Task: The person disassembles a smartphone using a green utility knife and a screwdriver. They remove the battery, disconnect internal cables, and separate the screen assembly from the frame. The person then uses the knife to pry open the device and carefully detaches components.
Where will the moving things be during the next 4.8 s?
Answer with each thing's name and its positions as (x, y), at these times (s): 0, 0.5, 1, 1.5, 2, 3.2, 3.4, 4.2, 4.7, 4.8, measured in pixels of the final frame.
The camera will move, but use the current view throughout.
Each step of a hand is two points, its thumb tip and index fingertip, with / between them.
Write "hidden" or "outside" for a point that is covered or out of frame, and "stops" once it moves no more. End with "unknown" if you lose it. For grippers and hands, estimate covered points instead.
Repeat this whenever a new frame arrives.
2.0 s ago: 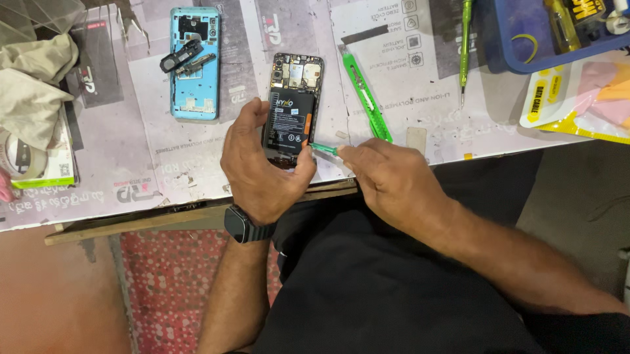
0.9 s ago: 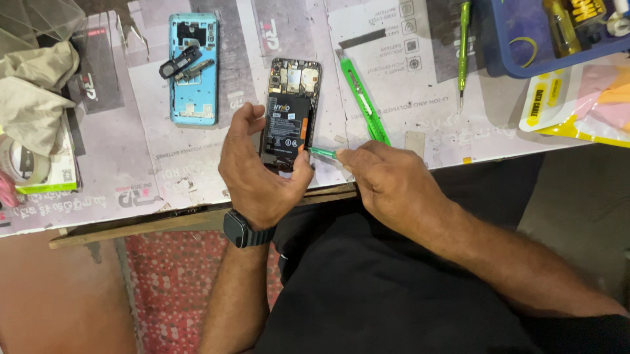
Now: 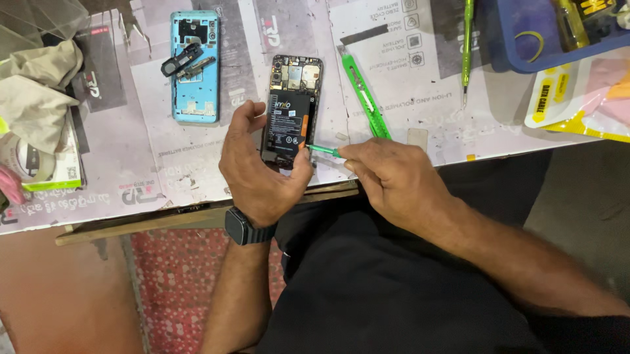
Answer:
opened smartphone body: (292, 112) (298, 122) (300, 119) (304, 117) (306, 114) (299, 110) stops
teal-green tester screwdriver: (331, 151) (333, 155) (332, 155) (324, 162) (325, 167) (300, 188) (300, 189) (311, 185) stops
black phone battery with orange tab: (289, 123) (295, 133) (298, 131) (304, 119) (306, 116) stops
left hand: (302, 151)/(249, 102) (289, 147)/(240, 101) (295, 127)/(268, 108) (314, 132)/(274, 94) (315, 129)/(274, 94) (306, 125)/(270, 90) stops
right hand: (348, 167)/(344, 153) (350, 166)/(344, 155) (348, 163)/(342, 150) (350, 163)/(340, 152) (350, 168)/(345, 160) (345, 184)/(334, 175) (345, 186)/(336, 174) (346, 181)/(340, 171) (347, 182)/(342, 172) (349, 183)/(344, 174)

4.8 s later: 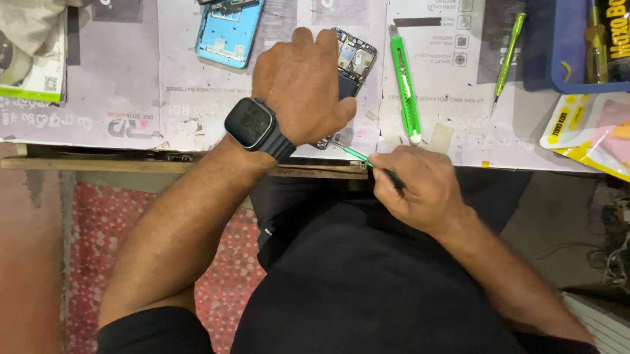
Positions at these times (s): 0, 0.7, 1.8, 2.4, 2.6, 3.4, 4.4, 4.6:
opened smartphone body: (342, 86) (344, 85) (330, 82) (330, 77) stops
teal-green tester screwdriver: (365, 159) (357, 163) (450, 71) stops
green utility knife: (406, 86) (406, 86) (418, 96) (417, 130) (457, 143) (388, 191) (375, 190) (375, 189)
black phone battery with orange tab: (345, 88) (348, 87) (328, 94) (328, 88) (330, 90) stops
left hand: (346, 98)/(321, 53) (343, 98)/(320, 54) (314, 128)/(315, 94) (324, 128)/(319, 100) (328, 131)/(321, 101) (324, 134)/(322, 105) stops
right hand: (376, 169)/(379, 158) (374, 175)/(374, 164) (410, 106)/(428, 93) (413, 159)/(405, 130) (441, 186)/(427, 132) (369, 183)/(359, 176) (363, 190)/(350, 179) (364, 191)/(350, 180)

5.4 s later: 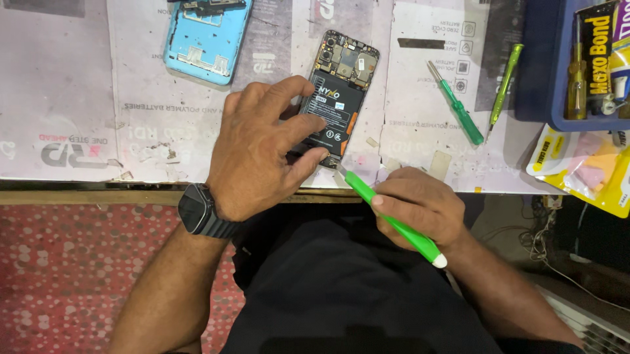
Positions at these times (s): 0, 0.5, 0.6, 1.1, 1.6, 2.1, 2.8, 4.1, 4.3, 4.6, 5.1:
opened smartphone body: (336, 97) (337, 96) (337, 96) (340, 96) (339, 96) (339, 90) (344, 93) (354, 94) (361, 85) (355, 84) (355, 83)
green utility knife: (393, 217) (391, 212) (392, 213) (393, 214) (382, 213) (381, 211) (434, 215) (450, 122) stops
black phone battery with orange tab: (333, 111) (333, 109) (333, 109) (336, 111) (335, 110) (335, 105) (348, 105) (360, 92) (365, 87) (361, 81) (358, 86)
left hand: (323, 158)/(320, 125) (324, 156)/(320, 125) (324, 156)/(320, 125) (323, 153)/(324, 120) (323, 153)/(323, 119) (323, 153)/(322, 119) (351, 132)/(333, 91) (363, 111)/(340, 73) (365, 118)/(341, 73) (369, 104)/(337, 60) (367, 108)/(333, 67)
right hand: (372, 203)/(374, 196) (371, 193)/(374, 187) (372, 196)/(375, 188) (367, 198)/(373, 187) (364, 205)/(368, 197) (365, 204)/(367, 197) (392, 187)/(405, 183) (373, 179)/(373, 167) (443, 116)/(460, 96) (424, 86)/(440, 87) (453, 79)/(463, 84)

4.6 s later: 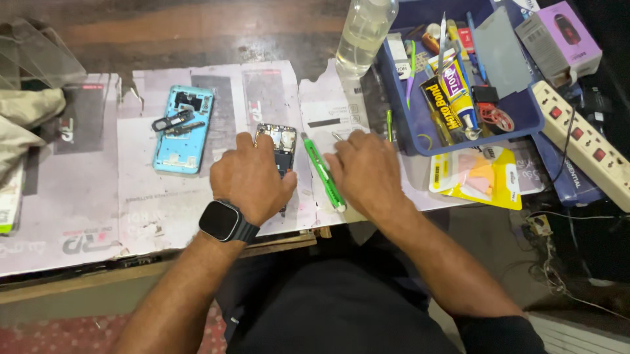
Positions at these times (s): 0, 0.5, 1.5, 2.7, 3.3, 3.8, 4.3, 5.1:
green utility knife: (323, 174) (323, 174) (339, 180) (327, 225) (319, 233) (319, 236) (321, 238) (351, 181)
left hand: (292, 175)/(264, 153) (292, 178)/(263, 158) (273, 176)/(268, 150) (275, 199)/(268, 154) (274, 198)/(267, 153) (299, 177)/(270, 155) (297, 175)/(270, 152) (292, 166)/(269, 161)
right hand: (326, 157)/(338, 155) (350, 149)/(359, 151) (343, 184)/(333, 157) (320, 219)/(312, 215) (318, 233)/(306, 224) (316, 235)/(304, 228) (317, 237)/(307, 231) (356, 183)/(339, 171)

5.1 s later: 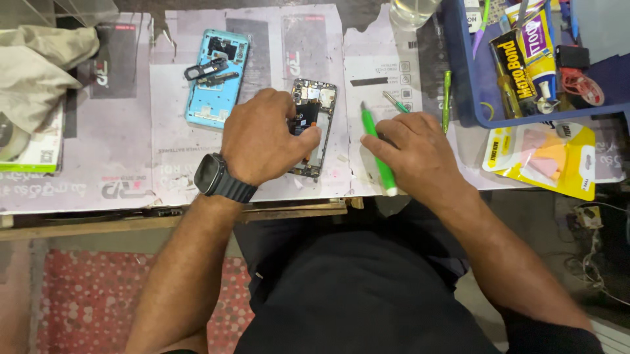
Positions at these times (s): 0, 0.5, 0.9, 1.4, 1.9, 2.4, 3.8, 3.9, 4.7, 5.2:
opened smartphone body: (309, 128) (289, 132) stops
green utility knife: (378, 149) (352, 172) stops
black phone battery with orange tab: (304, 120) (278, 121) (268, 125) (268, 127) (252, 124) (251, 120) (229, 126) (230, 126) (225, 130) (231, 124)
black ribbon flex cable: hidden hidden hidden hidden hidden hidden (266, 132) (266, 136) (271, 139) (253, 145)
left hand: (315, 130)/(290, 123) (270, 113)/(266, 115) (261, 126)/(259, 116) (263, 131)/(261, 122) (264, 146)/(253, 107) (264, 149)/(246, 98) (255, 151)/(242, 107) (252, 152)/(242, 107) (253, 148)/(243, 98) (258, 150)/(245, 101)
right hand: (383, 152)/(366, 138) (343, 163)/(337, 149) (338, 160)/(335, 151) (326, 147)/(319, 135) (270, 105)/(243, 73) (270, 97)/(257, 83) (255, 152)/(248, 139) (255, 157)/(254, 141) (260, 155)/(259, 145) (265, 148)/(260, 138)

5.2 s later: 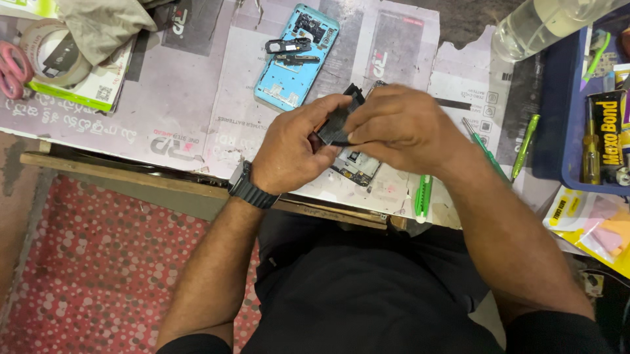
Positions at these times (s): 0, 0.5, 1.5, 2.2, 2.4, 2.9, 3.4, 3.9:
black phone battery with orange tab: (338, 118) (339, 117) (341, 119) (249, 70) (246, 74) (286, 83) (292, 78) (292, 78)
black ribbon flex cable: (345, 144) (364, 148) (384, 161) (401, 142) (391, 147) (380, 149) (372, 152) (386, 146)
left hand: (338, 147)/(348, 96) (335, 141)/(342, 86) (334, 137)/(332, 78) (236, 85)/(228, 70) (227, 79)/(225, 73) (265, 79)/(266, 67) (296, 95)/(295, 82) (353, 150)/(352, 160)
right hand: (354, 149)/(356, 139) (378, 140)/(385, 141) (385, 161)/(383, 153) (401, 143)/(403, 137) (394, 149)/(398, 144) (390, 151)/(389, 145) (386, 143)/(384, 145) (400, 140)/(389, 121)

